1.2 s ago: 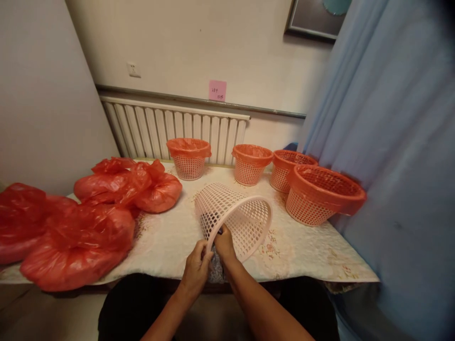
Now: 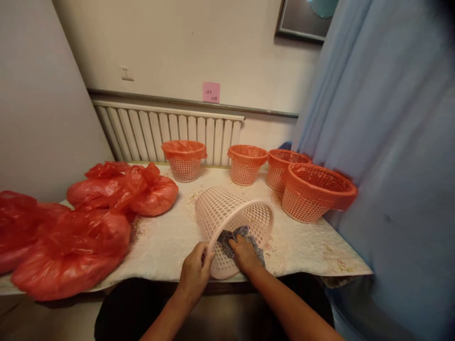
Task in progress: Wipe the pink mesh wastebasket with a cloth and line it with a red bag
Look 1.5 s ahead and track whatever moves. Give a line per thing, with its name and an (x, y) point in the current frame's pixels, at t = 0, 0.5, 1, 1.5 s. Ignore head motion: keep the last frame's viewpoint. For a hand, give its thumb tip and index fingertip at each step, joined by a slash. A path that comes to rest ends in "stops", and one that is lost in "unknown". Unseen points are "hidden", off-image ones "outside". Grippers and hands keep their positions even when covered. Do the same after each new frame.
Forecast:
pink mesh wastebasket: (232, 225) (240, 225) (244, 229) (244, 231)
gray cleaning cloth: (237, 242) (225, 259) (232, 255) (232, 252)
left hand: (211, 251)/(211, 255) (210, 254)/(210, 259) (216, 266)/(215, 265) (211, 258)/(211, 261)
right hand: (236, 249)/(229, 248) (220, 250)/(215, 242) (229, 247)/(224, 239) (233, 258)/(227, 251)

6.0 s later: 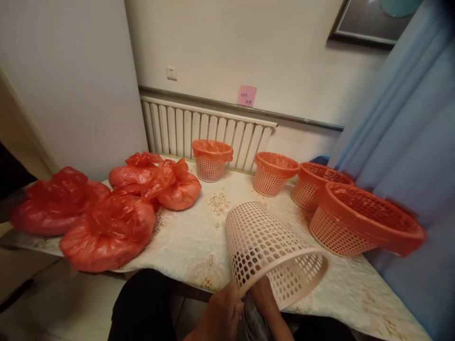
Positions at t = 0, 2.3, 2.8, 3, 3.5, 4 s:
pink mesh wastebasket: (272, 254) (249, 215) stops
gray cleaning cloth: (255, 317) (300, 253) stops
empty red plastic bag: hidden hidden hidden hidden (130, 163) (171, 244)
left hand: (238, 304)/(242, 301) (133, 174)/(131, 173) unknown
right hand: (245, 277)/(242, 269) (210, 275)/(199, 276) (204, 267)/(199, 269) (204, 267)/(199, 269) (205, 265)/(198, 267) (191, 274)/(209, 237)

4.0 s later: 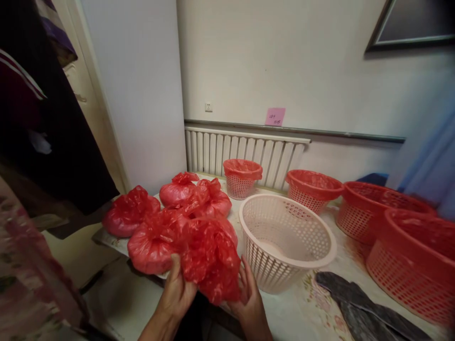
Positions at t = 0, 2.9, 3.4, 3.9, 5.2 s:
empty red plastic bag: (209, 258) outside outside outside outside
left hand: (181, 248)/(194, 243) (213, 308)/(211, 291) (200, 302)/(197, 281) (211, 306)/(205, 286) (203, 301)/(202, 285)

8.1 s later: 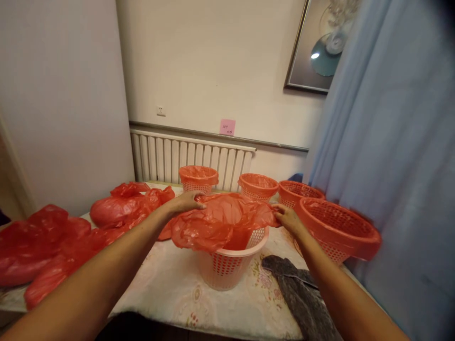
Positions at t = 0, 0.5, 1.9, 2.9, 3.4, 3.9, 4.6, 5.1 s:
empty red plastic bag: (222, 223) (220, 227) (224, 235) (226, 222) (227, 222) (227, 222) (228, 220) (229, 229)
left hand: (205, 207)/(207, 200) (214, 190)/(209, 197) (213, 204)/(205, 209) unknown
right hand: (274, 214)/(269, 208) (275, 207)/(268, 202) (258, 208)/(258, 213) (245, 195)/(246, 194) unknown

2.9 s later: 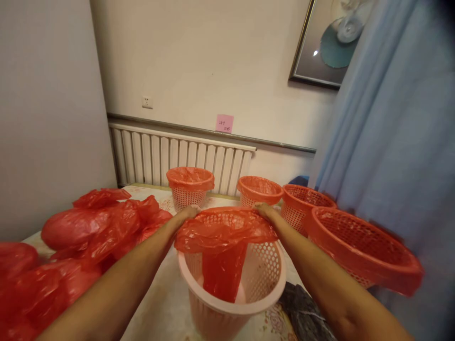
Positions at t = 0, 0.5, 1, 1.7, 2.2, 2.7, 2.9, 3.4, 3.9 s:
empty red plastic bag: (225, 242) (226, 245) (227, 248) (228, 247) (231, 263) (233, 271) (232, 270) (228, 255) (225, 258)

